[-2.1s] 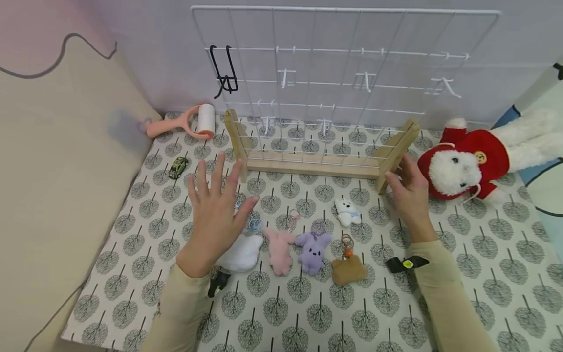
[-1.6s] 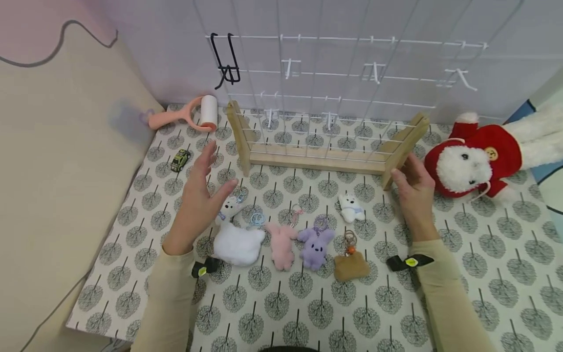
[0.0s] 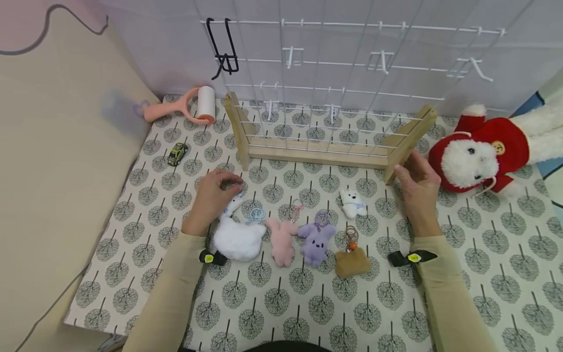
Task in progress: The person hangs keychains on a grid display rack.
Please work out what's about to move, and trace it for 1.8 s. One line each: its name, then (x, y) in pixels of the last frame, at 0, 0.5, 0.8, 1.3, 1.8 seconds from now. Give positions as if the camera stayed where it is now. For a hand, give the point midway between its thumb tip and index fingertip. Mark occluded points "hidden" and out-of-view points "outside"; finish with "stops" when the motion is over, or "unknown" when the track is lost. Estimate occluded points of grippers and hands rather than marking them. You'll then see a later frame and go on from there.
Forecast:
small white bear keychain: (233, 205) (231, 203) (237, 174) (209, 138) (218, 125)
left hand: (241, 185) (236, 177) (221, 156) (191, 99) (203, 69)

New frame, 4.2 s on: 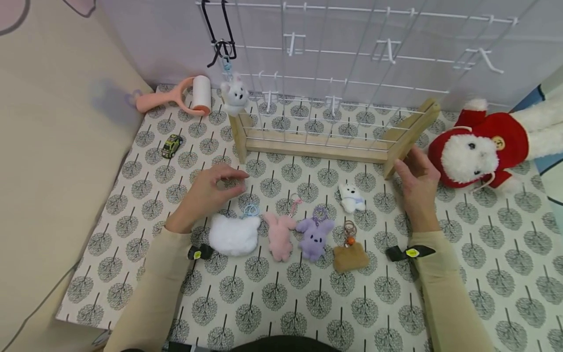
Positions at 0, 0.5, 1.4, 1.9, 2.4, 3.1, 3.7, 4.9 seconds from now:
left hand: (244, 183) (248, 202) (249, 207) (248, 208) (248, 211) (247, 209) (246, 211) (246, 205)

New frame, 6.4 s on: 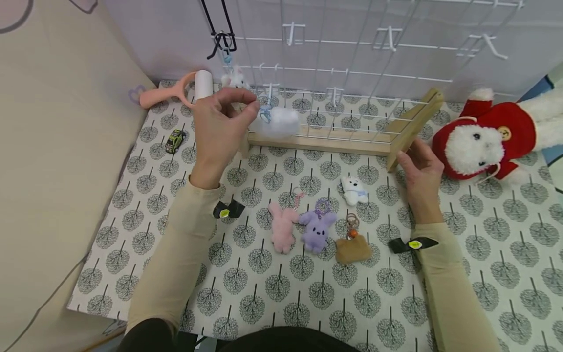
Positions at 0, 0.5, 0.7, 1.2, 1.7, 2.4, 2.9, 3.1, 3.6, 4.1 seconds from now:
left hand: (255, 102) (259, 102) (259, 104) (263, 130) (283, 161) (296, 182) (298, 189) (297, 190) (296, 190) (292, 177)

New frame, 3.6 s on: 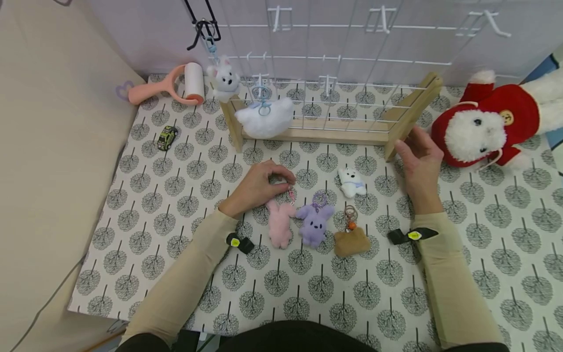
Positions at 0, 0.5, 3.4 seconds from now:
pink bunny keychain: (281, 223) (282, 219) (283, 94)
left hand: (292, 184) (287, 171) (268, 22)

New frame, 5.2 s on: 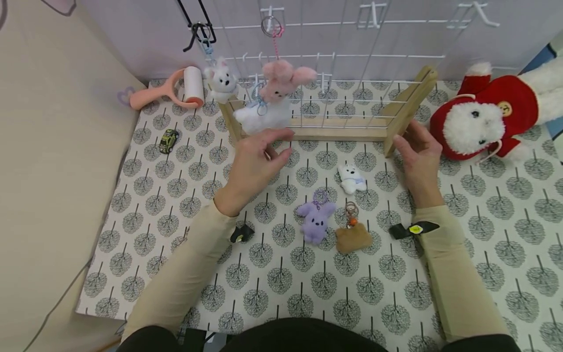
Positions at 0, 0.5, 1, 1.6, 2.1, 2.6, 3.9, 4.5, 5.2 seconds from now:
purple bunny keychain: (316, 221) (316, 221) (316, 221) (316, 221) (317, 224) (317, 224) (319, 151) (322, 120) (323, 119)
left hand: (291, 143) (309, 169) (320, 189) (321, 195) (323, 199) (322, 202) (321, 134) (319, 95) (317, 96)

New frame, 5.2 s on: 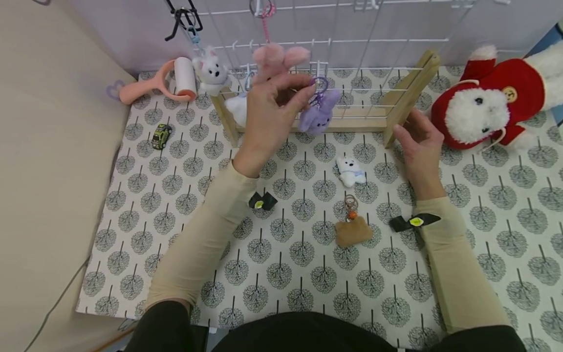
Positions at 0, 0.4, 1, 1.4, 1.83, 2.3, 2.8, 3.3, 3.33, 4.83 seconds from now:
purple bunny keychain: (319, 111) (317, 98) (317, 98) (317, 98) (317, 98) (317, 98) (317, 98) (317, 98) (317, 98) hidden
small white bear keychain: (350, 171) (350, 171) (350, 171) (350, 171) (350, 171) (350, 171) (351, 171) (352, 170) (353, 170) (356, 108)
left hand: (313, 86) (312, 105) (333, 141) (337, 153) (336, 165) (338, 167) (338, 168) (336, 169) (336, 170) (360, 73)

